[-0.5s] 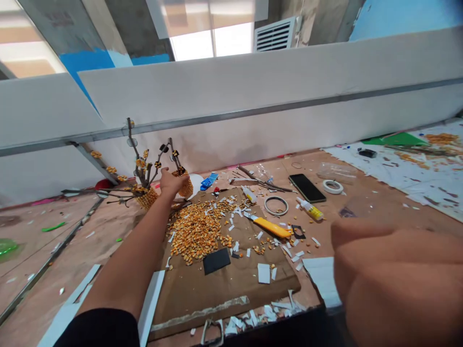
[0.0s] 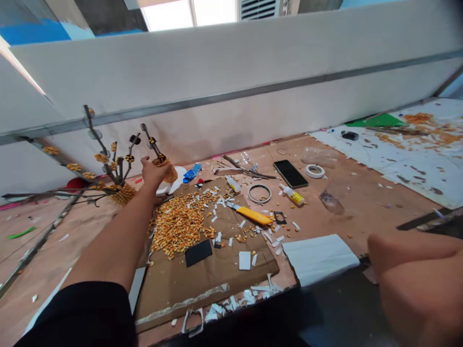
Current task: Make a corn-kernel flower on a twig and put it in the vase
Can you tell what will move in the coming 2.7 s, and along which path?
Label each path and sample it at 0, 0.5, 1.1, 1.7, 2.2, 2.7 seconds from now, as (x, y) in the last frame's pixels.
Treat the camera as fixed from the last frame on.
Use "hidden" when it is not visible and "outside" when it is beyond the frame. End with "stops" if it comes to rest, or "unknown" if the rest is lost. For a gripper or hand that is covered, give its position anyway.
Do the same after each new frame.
black square piece: (198, 253) (198, 253) (198, 253) (207, 247) (203, 224) (203, 229)
yellow utility knife: (251, 214) (251, 214) (255, 218) (247, 206) (242, 207) (233, 228)

